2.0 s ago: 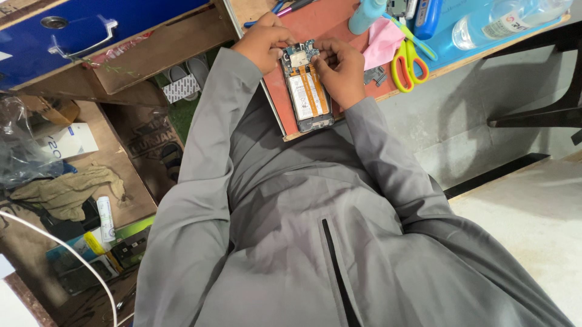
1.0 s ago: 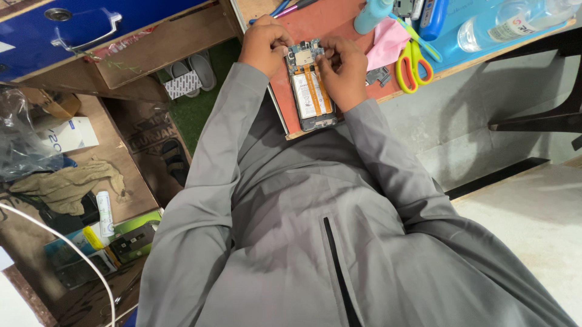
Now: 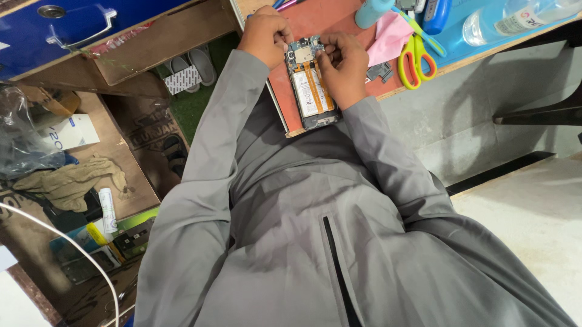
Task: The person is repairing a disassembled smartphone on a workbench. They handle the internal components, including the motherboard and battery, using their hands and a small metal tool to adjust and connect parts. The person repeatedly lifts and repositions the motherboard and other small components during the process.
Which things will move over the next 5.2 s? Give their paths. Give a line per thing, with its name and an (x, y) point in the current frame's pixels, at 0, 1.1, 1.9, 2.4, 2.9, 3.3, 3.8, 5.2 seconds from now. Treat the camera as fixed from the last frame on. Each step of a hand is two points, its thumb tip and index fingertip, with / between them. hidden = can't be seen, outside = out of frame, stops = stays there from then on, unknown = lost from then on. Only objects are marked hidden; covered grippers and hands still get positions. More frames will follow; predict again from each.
left hand: (280, 44)/(287, 41) (287, 61)/(289, 55) (288, 55)/(287, 55) (286, 54)/(289, 51) (286, 58)/(284, 47) (280, 60)/(283, 50) (282, 64)/(279, 48) (286, 63)/(283, 48)
right hand: (320, 53)/(325, 40) (320, 54)/(325, 45) (321, 55)/(325, 48) (320, 57)/(324, 50) (320, 58)/(313, 35) (317, 65)/(301, 42) (312, 67)/(299, 39) (309, 68)/(303, 40)

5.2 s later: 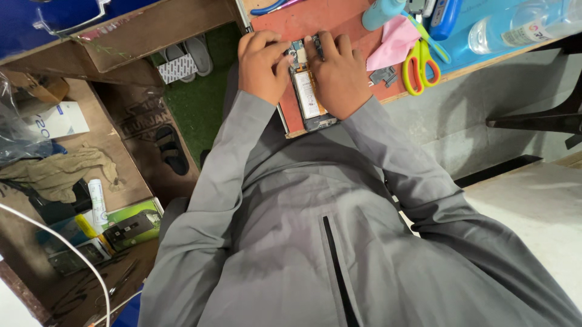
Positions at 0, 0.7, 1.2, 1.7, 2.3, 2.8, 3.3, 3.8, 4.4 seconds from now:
smartphone motherboard: (303, 52) (301, 51) (301, 51) (301, 52) (292, 68) (285, 83) (285, 83) (297, 58) (313, 50)
left hand: (291, 60)/(289, 44) (283, 55)/(284, 42) (288, 66)/(286, 47) (287, 65)/(286, 54) (271, 61)/(269, 56) (273, 84)/(274, 74) (273, 82)/(275, 72) (276, 61)/(278, 64) (314, 49)/(312, 38)
right hand: (315, 67)/(310, 38) (317, 72)/(304, 40) (313, 73)/(303, 43) (314, 69)/(305, 40) (303, 91)/(305, 54) (303, 120)/(288, 102) (349, 86)/(334, 71) (319, 88)/(320, 75) (321, 69)/(320, 72)

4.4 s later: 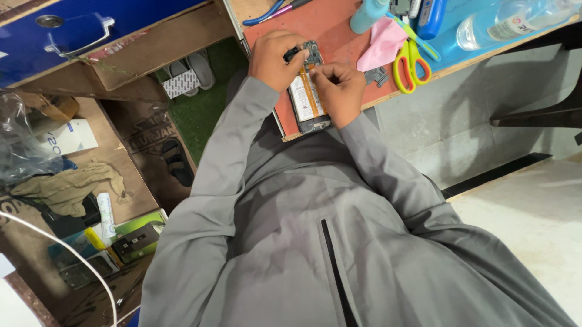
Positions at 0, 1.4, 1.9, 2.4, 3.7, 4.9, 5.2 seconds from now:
smartphone motherboard: (305, 55) (300, 53) (293, 47) (297, 52) (298, 55) (240, 77) (252, 79)
small phone camera module: hidden hidden hidden hidden hidden (279, 59) (298, 41)
left hand: (305, 53)/(304, 42) (299, 47)/(298, 39) (284, 43)/(284, 33) (274, 51)/(273, 46) (281, 70)/(278, 70) (220, 60)/(240, 43) (247, 70)/(261, 35)
right hand: (314, 72)/(313, 75) (290, 85)/(303, 73) (291, 76)/(301, 63) (294, 62)/(310, 69) (299, 66)/(307, 71) (277, 67)/(277, 54) (296, 44)/(301, 27)

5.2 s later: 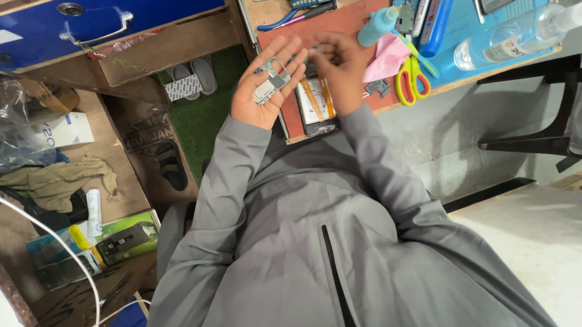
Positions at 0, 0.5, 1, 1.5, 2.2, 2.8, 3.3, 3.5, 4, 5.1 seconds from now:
smartphone motherboard: (270, 81) (301, 86) (307, 86) (307, 86) (303, 88) (302, 91) (304, 87) (298, 84) (309, 90) (313, 98)
small phone camera module: (315, 49) (334, 80) (325, 80) (325, 77) (333, 80) (314, 74) (317, 77) (311, 77) (321, 85) (323, 93)
left hand: (267, 72)/(283, 40) (301, 81)/(311, 65) (307, 81)/(316, 65) (307, 76)/(316, 63) (295, 75)/(309, 61) (296, 75)/(316, 62) (301, 80)/(307, 75) (304, 83)/(304, 73) (312, 92)/(314, 79) (318, 96)/(313, 97)
right hand: (312, 52)/(318, 36) (341, 83)/(341, 65) (340, 82)/(332, 68) (330, 82)/(329, 66) (345, 79)/(335, 72) (327, 98)/(319, 81) (330, 106)/(319, 88) (339, 101)/(328, 85) (330, 94)/(328, 88) (330, 99)/(331, 92)

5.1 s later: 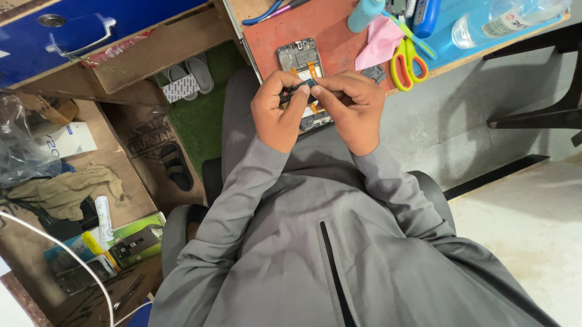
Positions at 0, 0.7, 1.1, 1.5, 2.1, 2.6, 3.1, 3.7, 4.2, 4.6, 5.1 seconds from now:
smartphone motherboard: (298, 90) (297, 91) (298, 88) (325, 85) (318, 56) (295, 50) stops
small phone camera module: (309, 84) (312, 87) (312, 82) (304, 71) (293, 57) (284, 46) (282, 53) stops
left hand: (304, 87)/(299, 89) (303, 93)/(301, 84) (301, 91)/(297, 79) (296, 90)/(308, 78) (275, 72)/(274, 62) (279, 71)/(277, 59) (278, 68)/(277, 56) (283, 75)/(285, 65) (285, 77)/(289, 64) (285, 84)/(295, 66) (288, 86)/(293, 67)
right hand: (316, 90)/(316, 82) (319, 99)/(316, 80) (320, 91)/(324, 66) (311, 110)/(313, 72) (326, 66)/(332, 57) (309, 51)/(303, 35) (307, 54)/(295, 34) (297, 75)/(299, 62) (302, 75)/(303, 65) stops

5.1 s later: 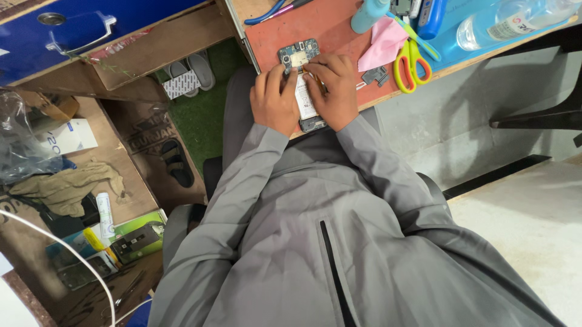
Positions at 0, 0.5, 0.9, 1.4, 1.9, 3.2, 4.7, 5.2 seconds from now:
right hand: (307, 77)/(307, 67) (308, 78)/(306, 66) (305, 81)/(302, 70) (308, 78)/(303, 68) (308, 81)/(305, 67) (316, 94)/(309, 74) (311, 89)/(306, 70) (311, 90)/(307, 67)

